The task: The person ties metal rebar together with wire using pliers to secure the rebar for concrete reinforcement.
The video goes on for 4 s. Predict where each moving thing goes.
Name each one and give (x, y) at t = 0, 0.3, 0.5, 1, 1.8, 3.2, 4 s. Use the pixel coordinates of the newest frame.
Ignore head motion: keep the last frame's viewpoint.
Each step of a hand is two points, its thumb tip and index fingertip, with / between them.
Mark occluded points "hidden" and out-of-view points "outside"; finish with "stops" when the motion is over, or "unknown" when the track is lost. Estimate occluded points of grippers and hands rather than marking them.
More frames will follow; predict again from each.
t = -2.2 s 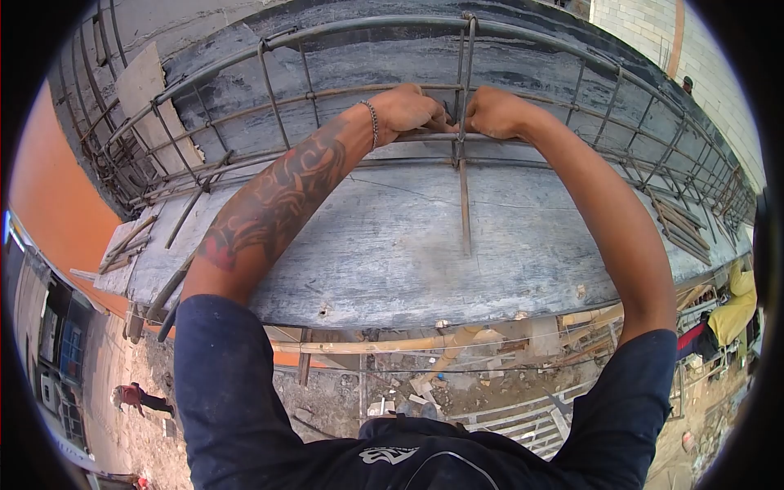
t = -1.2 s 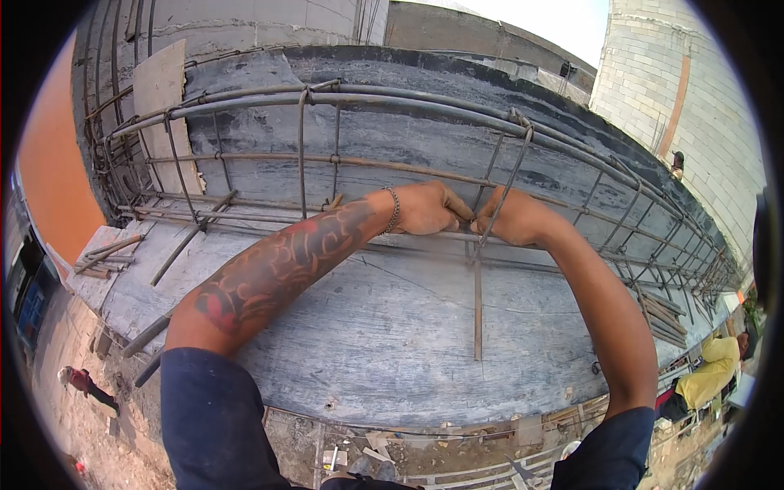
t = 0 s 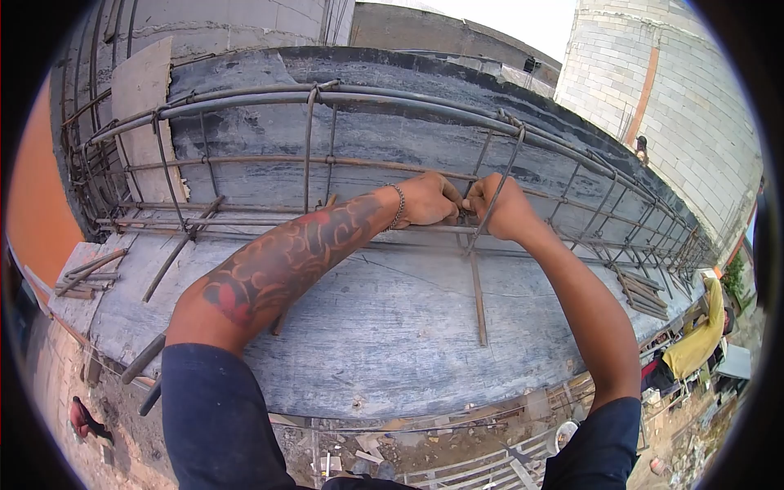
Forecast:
thin tie wire: (463, 211) (466, 205) (465, 200) (464, 211) (468, 195) (465, 192) (462, 199)
left hand: (456, 216)/(461, 208) (470, 214)/(458, 210) (463, 213)/(449, 208) (465, 209)/(452, 205) (466, 207)/(449, 209) (473, 186)/(469, 206) (463, 193)/(447, 198)
right hand: (473, 201)/(477, 208) (479, 201)/(481, 205) (474, 195)/(478, 202) (557, 207)/(560, 193) (489, 131)/(484, 154) (467, 216)/(485, 215) (466, 214)/(471, 208)

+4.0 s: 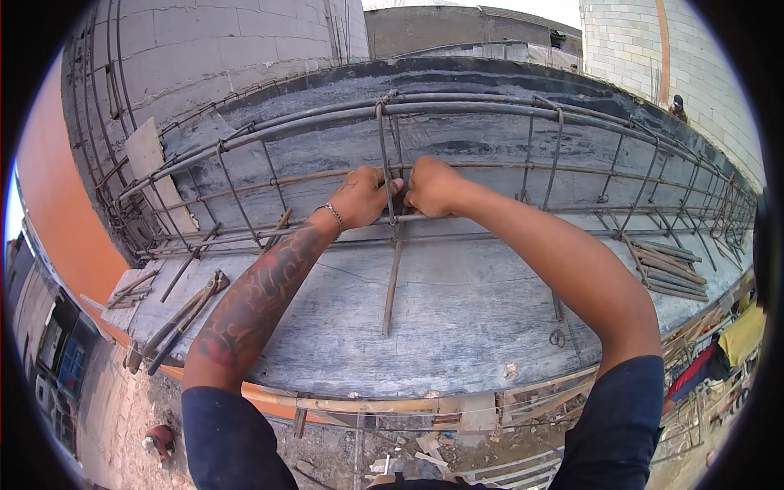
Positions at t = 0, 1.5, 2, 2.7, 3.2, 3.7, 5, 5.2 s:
thin tie wire: (402, 189) (391, 190) (383, 182) (380, 181) (375, 177) (375, 178) hidden hidden
left hand: (396, 183)/(389, 191) (395, 190)/(394, 198) (392, 183)/(394, 193) (394, 197)/(391, 197) (396, 197)/(392, 197) (393, 199)/(395, 199) (417, 191)/(404, 188) (395, 194)/(378, 190)
right hand: (405, 203)/(418, 196) (409, 195)/(419, 207) (415, 198)/(418, 192) (417, 198)/(412, 194) (413, 199)/(414, 193) (412, 200)/(414, 194) (422, 186)/(424, 182) (413, 183)/(424, 184)

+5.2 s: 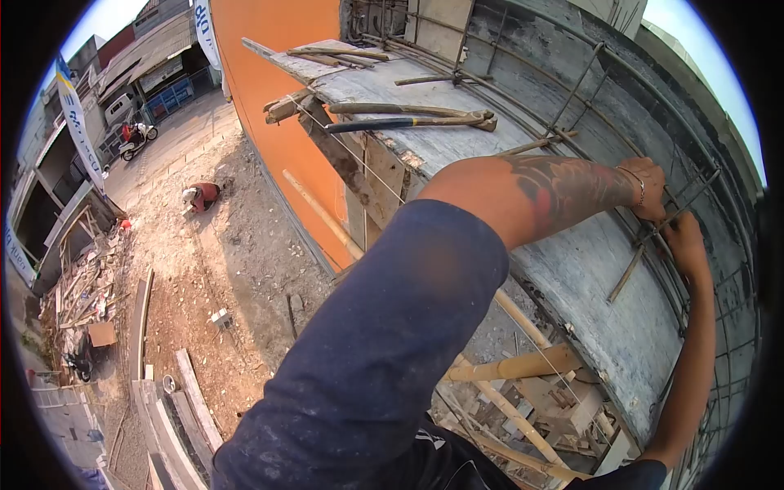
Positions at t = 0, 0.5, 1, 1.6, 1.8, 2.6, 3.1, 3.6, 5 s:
rusty long-handled pliers: (416, 116) (425, 115) (435, 25) (734, 353) (721, 343) (705, 279) (712, 270) (708, 257) (702, 272)
thin tie wire: hidden (665, 219) (665, 219) (665, 219) (665, 219) (682, 212) (684, 204) (686, 212) (691, 220)
left hand: (660, 215)/(646, 195) (462, 142)/(446, 106) (485, 5)/(483, 38) (683, 221)/(662, 191) (643, 171)/(631, 139) (681, 170)/(665, 200) (682, 191)/(661, 213) (689, 208)/(654, 218) (669, 207)/(667, 227)
right hand: (670, 220)/(671, 227) (678, 311)/(700, 282) (713, 344)/(739, 317) (707, 409)/(717, 402) (705, 394)/(710, 395) (708, 308)/(714, 324) (719, 300)/(728, 284) (723, 286)/(727, 263) (713, 311)/(730, 303)

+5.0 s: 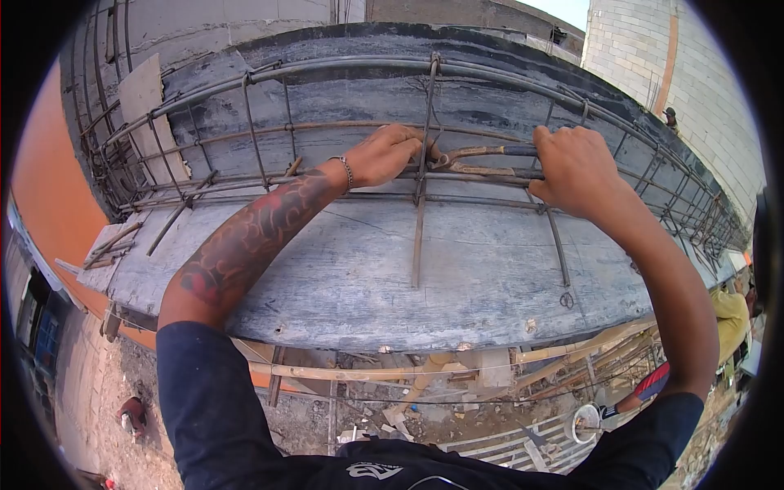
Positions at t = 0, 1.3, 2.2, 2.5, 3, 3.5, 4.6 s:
thin tie wire: (434, 140) (426, 153) (407, 148) (408, 152) (407, 150) (402, 156) (406, 163)
left hand: (415, 143)/(433, 156) (427, 175)/(400, 165) (432, 174)/(395, 167) (433, 174)/(396, 169) (433, 175)/(393, 169) (422, 175)/(413, 166) (422, 176)/(407, 167)
right hand: (543, 174)/(557, 150) (536, 184)/(552, 180) (545, 150)/(541, 142) (546, 167)/(543, 160) (526, 191)/(535, 183) (521, 187)/(543, 191) (514, 181)/(545, 151)

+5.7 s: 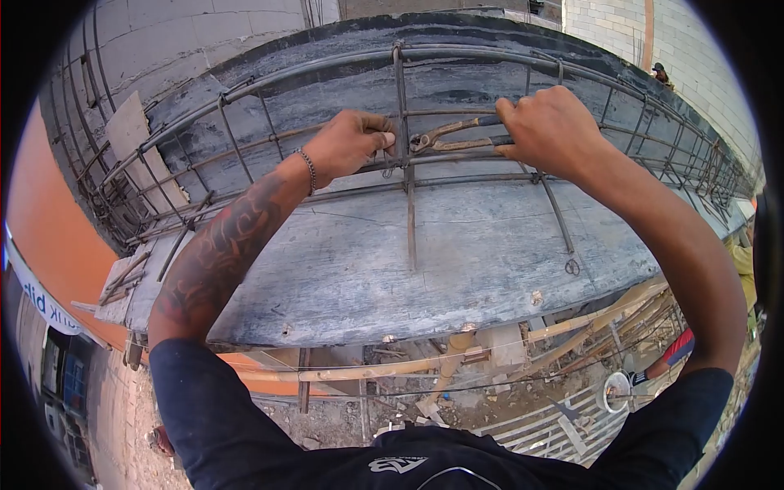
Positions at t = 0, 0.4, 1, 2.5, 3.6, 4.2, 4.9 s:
rusty long-handled pliers: (472, 134) (477, 134) (476, 135) (468, 133) (475, 126) (487, 124) (491, 127)
thin tie wire: (394, 152) (419, 139) (411, 147) (411, 147) (410, 146) hidden hidden
left hand: (390, 140)/(393, 142) (437, 105)/(438, 110) (400, 142)/(391, 148) (413, 157)/(402, 154) (401, 138)/(387, 124) (493, 147)/(485, 116) (510, 142)/(490, 124)
right hand: (505, 146)/(521, 121) (512, 151)/(526, 122) (527, 148)/(521, 124) (512, 153)/(521, 144) (528, 146)/(529, 127) (527, 124)/(528, 111) (530, 140)/(542, 132)

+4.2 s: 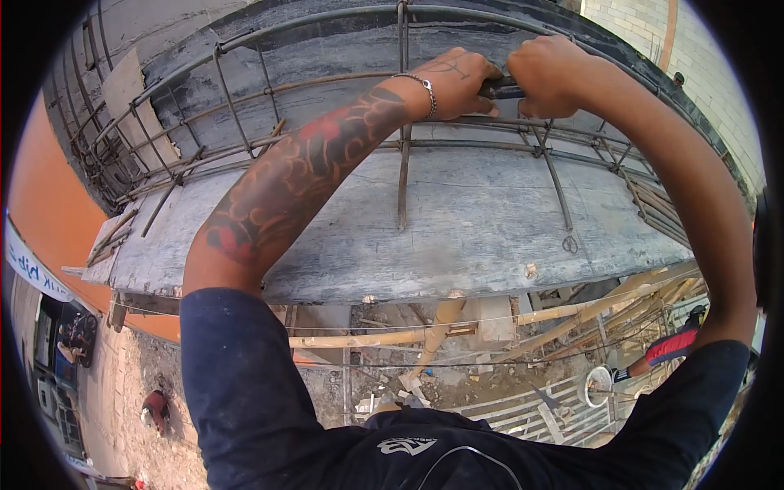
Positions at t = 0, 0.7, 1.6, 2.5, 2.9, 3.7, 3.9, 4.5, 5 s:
rusty long-handled pliers: (492, 89) (496, 94) (513, 86) (509, 82) (465, 85) (514, 92) (509, 75) (469, 103) (471, 98)
left hand: (496, 113)/(491, 82) (514, 111)/(496, 91) (529, 127)/(512, 111) (533, 99)/(519, 87) (522, 92)/(509, 86) (531, 125)/(512, 100) (520, 105)/(508, 88) (526, 121)/(509, 96) (529, 106)/(514, 82)
right hand: (535, 94)/(537, 81) (536, 110)/(550, 104) (537, 86)/(541, 76) (536, 78)/(538, 72) (537, 69)/(541, 69) (539, 84)/(541, 71) (535, 106)/(545, 104) (543, 117)/(549, 104) (548, 112)/(552, 100)

